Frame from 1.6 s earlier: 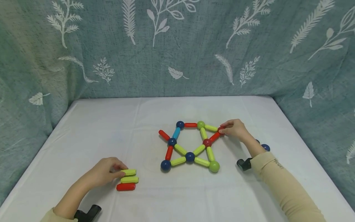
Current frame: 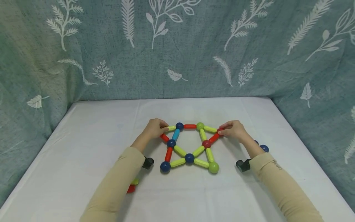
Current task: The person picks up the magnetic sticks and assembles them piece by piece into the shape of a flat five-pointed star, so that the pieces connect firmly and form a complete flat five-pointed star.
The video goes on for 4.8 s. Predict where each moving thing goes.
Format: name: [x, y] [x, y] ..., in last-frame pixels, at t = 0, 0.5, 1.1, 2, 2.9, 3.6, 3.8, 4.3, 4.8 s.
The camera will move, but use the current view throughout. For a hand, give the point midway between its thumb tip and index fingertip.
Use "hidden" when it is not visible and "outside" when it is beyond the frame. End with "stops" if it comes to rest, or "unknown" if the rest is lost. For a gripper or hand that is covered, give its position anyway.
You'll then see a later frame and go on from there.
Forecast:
lime green magnetic stick: [170, 128] [195, 122] stops
dark blue magnetic ball: [264, 149] [264, 149] [264, 149] [264, 149] [264, 149] [269, 139] [252, 124] [205, 112] [191, 112]
left hand: [162, 127] [162, 151] [159, 159] [158, 132] stops
right hand: [211, 129] [212, 129] [211, 132] [212, 169] [257, 142] [258, 136] [243, 122] [199, 110] [183, 112]

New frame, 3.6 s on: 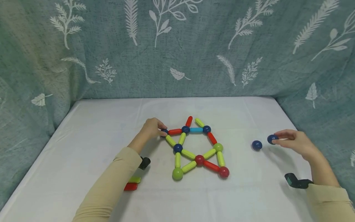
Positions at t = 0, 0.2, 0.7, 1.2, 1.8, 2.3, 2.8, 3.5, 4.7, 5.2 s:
magnetic stick and ball star assembly: [197, 146] [197, 145] [197, 146] [197, 146] [197, 145] [197, 145] [197, 145] [194, 144] [190, 142] [190, 142]
dark blue magnetic ball: [273, 139] [256, 124] [209, 111] [194, 112] [195, 115] [161, 127] stops
left hand: [160, 131] [160, 131] [161, 131] [161, 131] [161, 131] [161, 131] [161, 131] [155, 139] [143, 164] [126, 178]
right hand: [262, 136] [246, 122] [201, 110] [185, 111] [188, 117] [200, 117] [213, 163] [215, 159] [215, 131] [215, 131]

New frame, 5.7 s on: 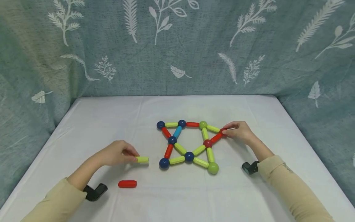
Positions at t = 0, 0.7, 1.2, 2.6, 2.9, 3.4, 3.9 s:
lime green magnetic stick: [141, 160] [187, 114] [189, 116] [165, 134] stops
dark blue magnetic ball: [161, 125] [161, 125] [161, 125] [160, 130] [160, 130] [158, 131] [153, 152]
left hand: [134, 158] [177, 116] [179, 119] [157, 126] [157, 126] [156, 128] [151, 148]
right hand: [215, 129] [215, 129] [215, 130] [212, 134] [207, 157] [206, 166] [215, 147]

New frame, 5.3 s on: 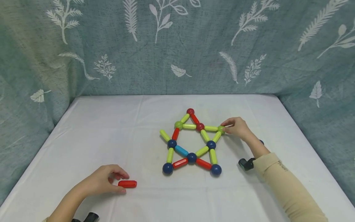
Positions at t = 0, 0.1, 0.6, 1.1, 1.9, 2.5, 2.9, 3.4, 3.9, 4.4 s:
red magnetic stick: [128, 184] [127, 185] [140, 152] [165, 123] [168, 126] [199, 119] stops
dark blue magnetic ball: [168, 168] [168, 168] [168, 168] [168, 168] [168, 168] [168, 168] [167, 168] [159, 157] [160, 134] [162, 129]
left hand: [123, 182] [121, 182] [133, 151] [157, 122] [159, 124] [164, 151] [164, 166] [156, 157] [156, 133] [158, 129]
right hand: [214, 127] [214, 127] [214, 127] [214, 127] [214, 126] [212, 127] [212, 127] [216, 135] [216, 158] [213, 166]

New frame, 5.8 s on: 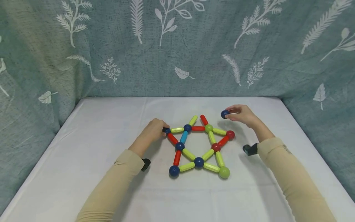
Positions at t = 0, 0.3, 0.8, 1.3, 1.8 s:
dark blue magnetic ball: [225, 114] [209, 109] [199, 111] [197, 113] [197, 113]
right hand: [218, 114] [201, 108] [192, 111] [190, 113] [197, 114]

